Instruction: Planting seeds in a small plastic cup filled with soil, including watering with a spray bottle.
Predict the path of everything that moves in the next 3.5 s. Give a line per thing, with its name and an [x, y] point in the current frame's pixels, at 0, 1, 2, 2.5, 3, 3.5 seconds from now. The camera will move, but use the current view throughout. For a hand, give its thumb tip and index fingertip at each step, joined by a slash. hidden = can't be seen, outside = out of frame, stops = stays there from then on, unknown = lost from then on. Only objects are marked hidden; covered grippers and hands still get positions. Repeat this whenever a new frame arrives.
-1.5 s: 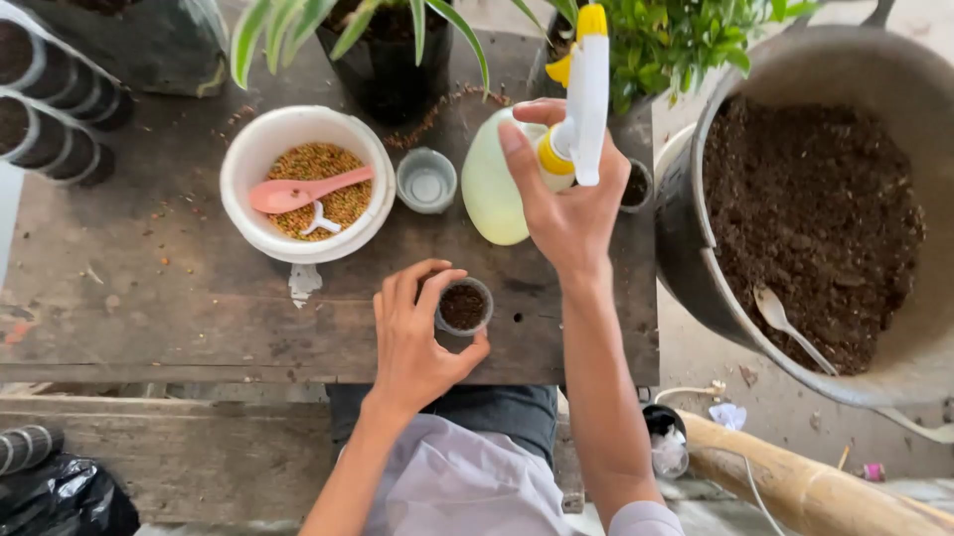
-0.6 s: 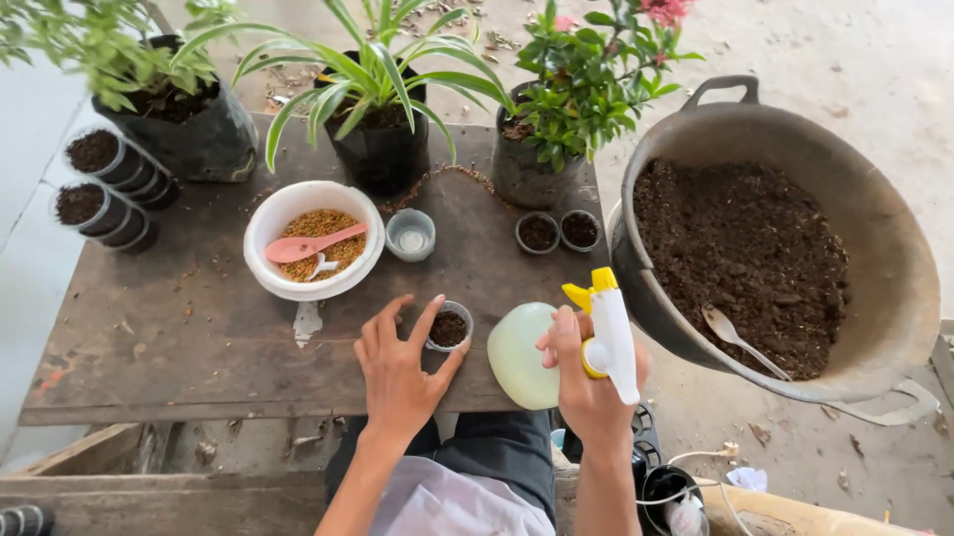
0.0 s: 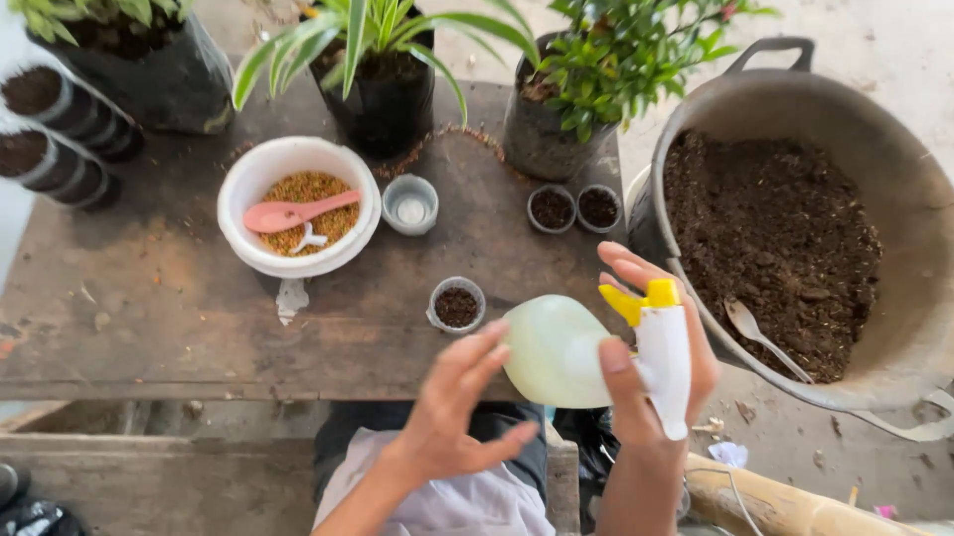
spray bottle with yellow and white trigger: [584, 353] [553, 419] [515, 401] [536, 412] [522, 419] [527, 418]
left hand: [533, 426]/[502, 349] [549, 495]/[571, 411] [526, 482]/[549, 417] [565, 502]/[585, 425] [551, 502]/[573, 437] [543, 486]/[567, 419]
right hand: [608, 339]/[624, 268] [505, 336]/[494, 341] [460, 330]/[483, 351] [466, 312]/[486, 341] stops

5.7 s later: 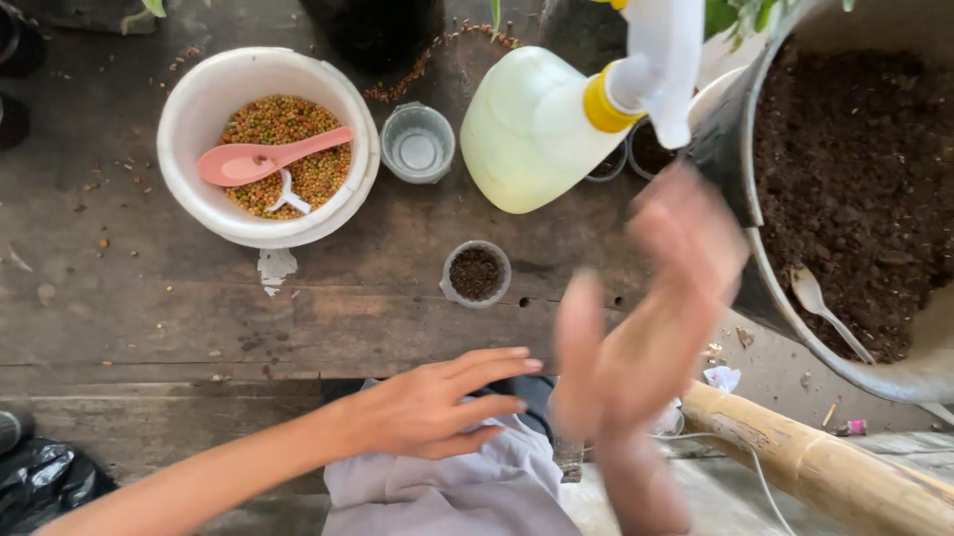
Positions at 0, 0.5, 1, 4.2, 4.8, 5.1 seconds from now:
white bowl of seeds: [268, 147] [268, 147] [268, 147] [327, 249] [347, 265] [325, 256]
pink soup spoon: [265, 159] [265, 159] [265, 159] [324, 259] [348, 264] [296, 239]
small white plastic spoon: [288, 197] [288, 197] [288, 197] [371, 264] [376, 267] [387, 215]
left hand: [497, 433]/[501, 400] [468, 438]/[482, 414] [454, 446]/[472, 423] [226, 239]/[247, 162] [343, 186]/[319, 221] [288, 188]/[262, 200]
right hand: [483, 238]/[571, 178] [18, 339]/[8, 323] [80, 279]/[72, 248] [349, 470]/[334, 448] [361, 264]/[359, 257] [382, 213]/[378, 207]

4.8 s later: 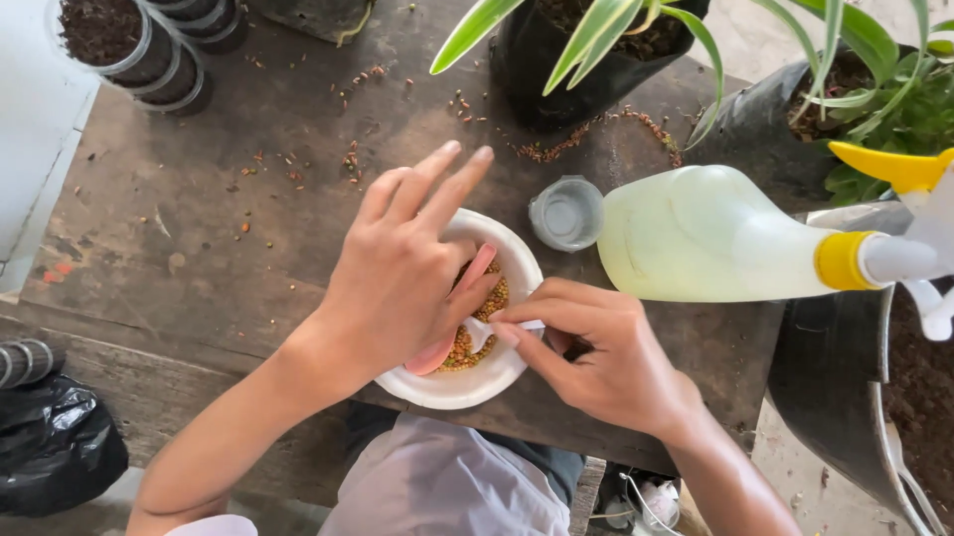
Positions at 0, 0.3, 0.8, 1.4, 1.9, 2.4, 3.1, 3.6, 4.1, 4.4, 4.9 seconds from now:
white bowl of seeds: [452, 310] [456, 311] [453, 317] [454, 321] [447, 319] [406, 323] [393, 330] [394, 326] [402, 323] [405, 323] [411, 324]
pink soup spoon: [455, 310] [435, 288] [425, 296] [425, 299] [418, 298] [373, 298] [365, 303] [365, 301] [372, 298] stops
small white plastic spoon: [495, 328] [534, 292] [532, 312] [527, 312] [570, 318] [638, 372] [616, 373] [616, 374] [617, 371] [623, 375] [611, 376]
left hand: [497, 250]/[451, 270] [467, 249]/[438, 254] [415, 279]/[391, 198] [416, 281]/[403, 214] [413, 280]/[403, 214] [397, 283]/[392, 211] [399, 280]/[388, 211] [397, 279]/[389, 208] [403, 280]/[396, 208] stops
right hand: [502, 332]/[496, 322] [546, 295]/[541, 287] [545, 305]/[543, 296] [546, 294]/[545, 293] [612, 282]/[598, 292] [723, 352]/[695, 362] [678, 353]/[663, 358] [676, 363]/[665, 364] [673, 368]/[666, 368] [674, 378]/[664, 372] [654, 367]/[648, 366]

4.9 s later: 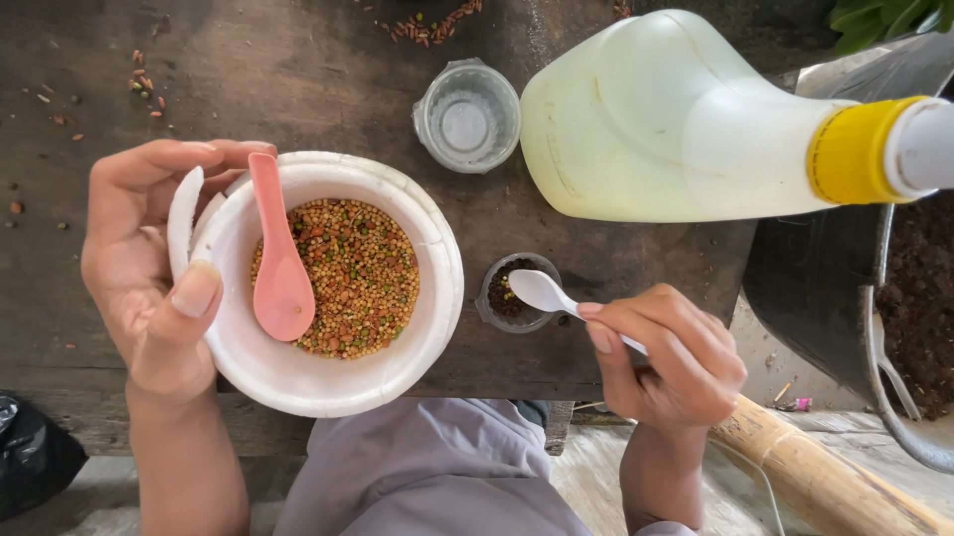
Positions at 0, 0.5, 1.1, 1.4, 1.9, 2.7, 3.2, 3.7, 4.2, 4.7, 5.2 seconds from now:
white bowl of seeds: [326, 283] [337, 292] [306, 312] [307, 310] [341, 302] [362, 297] stops
pink soup spoon: [279, 261] [285, 271] [262, 282] [263, 281] [297, 278] [320, 273] stops
small white plastic spoon: [569, 305] [655, 346] [427, 313] [458, 307] [630, 314] [579, 293] [562, 322] [576, 303] [577, 301] [578, 300] [581, 311]
left hand: [209, 273]/[203, 160] [243, 304]/[264, 161] [267, 341]/[275, 186] [272, 329]/[278, 186] [248, 315]/[280, 174] [257, 313]/[282, 169] stops
right hand: [600, 317]/[596, 312] [733, 378]/[717, 362] [459, 318]/[470, 317] [509, 280]/[501, 284] [716, 302]/[684, 309] [605, 281]/[603, 283] [581, 333]/[576, 327] [593, 321]/[591, 313] [599, 313]/[593, 308] [601, 309]/[594, 304] [604, 322]/[597, 319]

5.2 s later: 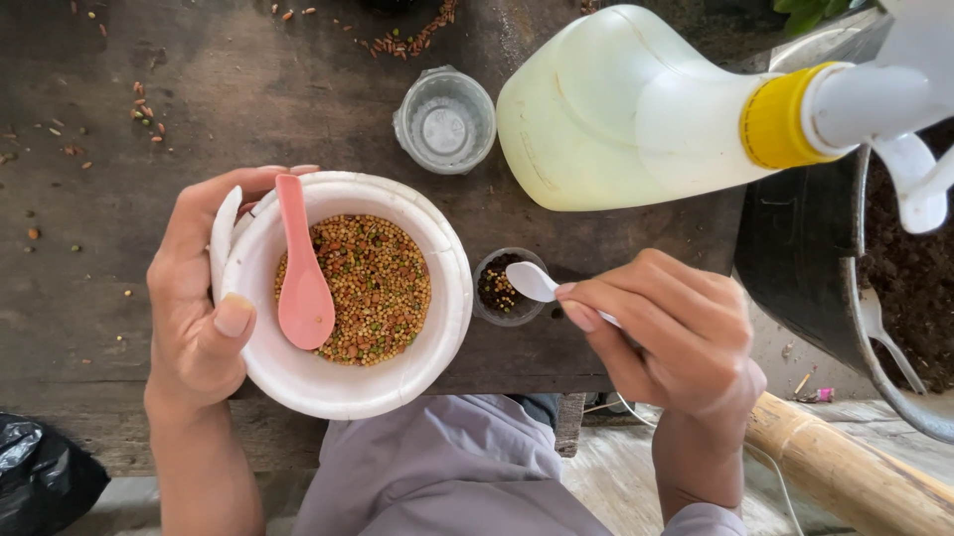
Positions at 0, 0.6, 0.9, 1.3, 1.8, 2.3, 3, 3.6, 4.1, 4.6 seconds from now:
small white plastic spoon: [556, 292] [500, 331] [442, 319] [487, 309] [439, 303] [576, 294] [598, 289] [566, 291] [377, 314] [373, 319]
left hand: [245, 303]/[271, 180] [209, 350]/[279, 202] [190, 334]/[272, 196] [205, 326]/[264, 194] [199, 336]/[278, 195] [209, 326]/[278, 191] [213, 311]/[274, 192] [221, 313]/[274, 191] [192, 354]/[252, 190] [241, 351]/[189, 227]
right hand: [577, 299]/[573, 299] [520, 359]/[522, 341] [422, 326]/[434, 325] [487, 307]/[492, 294] [438, 307]/[454, 310] [624, 272]/[610, 268] [640, 284]/[628, 293] [587, 309]/[580, 304] [377, 360]/[374, 355] [371, 424]/[407, 393]

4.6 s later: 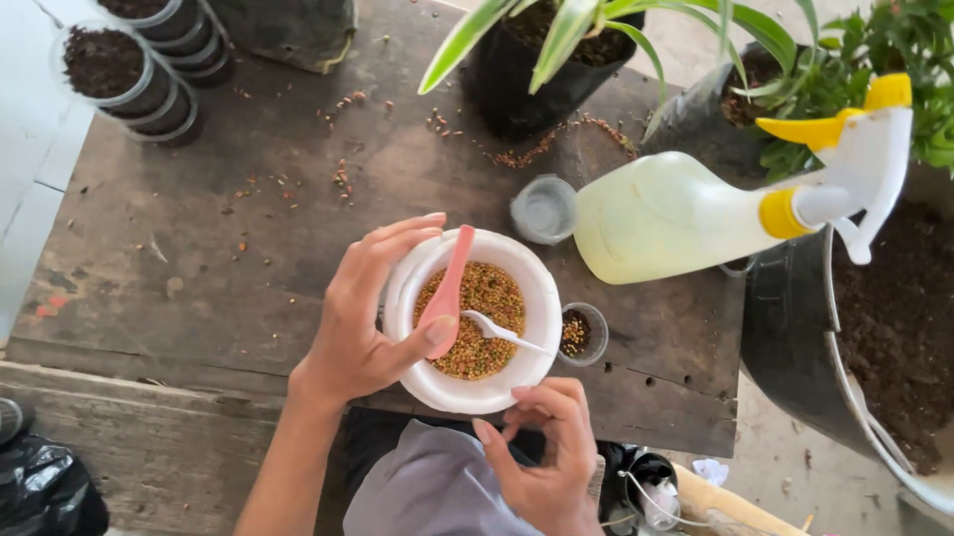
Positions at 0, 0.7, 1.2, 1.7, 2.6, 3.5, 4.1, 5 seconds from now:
spray bottle with yellow and white trigger: [693, 217] [693, 217] [693, 217] [693, 217] [693, 217] [852, 309] [811, 477] [803, 473]
white bowl of seeds: [471, 319] [400, 202] [380, 207] stops
pink soup spoon: [446, 299] [374, 178] [363, 185] stops
small white plastic spoon: [499, 332] [423, 210] [413, 214] stops
left hand: [452, 319]/[431, 239] [396, 263]/[362, 188] [581, 388]/[557, 307] [628, 360]/[609, 290] [663, 409]/[660, 320] [642, 386]/[631, 320] [580, 383]/[581, 368] [779, 535]/[770, 387]
right hand: [480, 424]/[517, 394] [418, 330]/[436, 276] [672, 357]/[668, 349] [678, 344]/[669, 333] [721, 345]/[710, 335] outside/[946, 354] [935, 512]/[856, 528] [927, 487]/[890, 427]

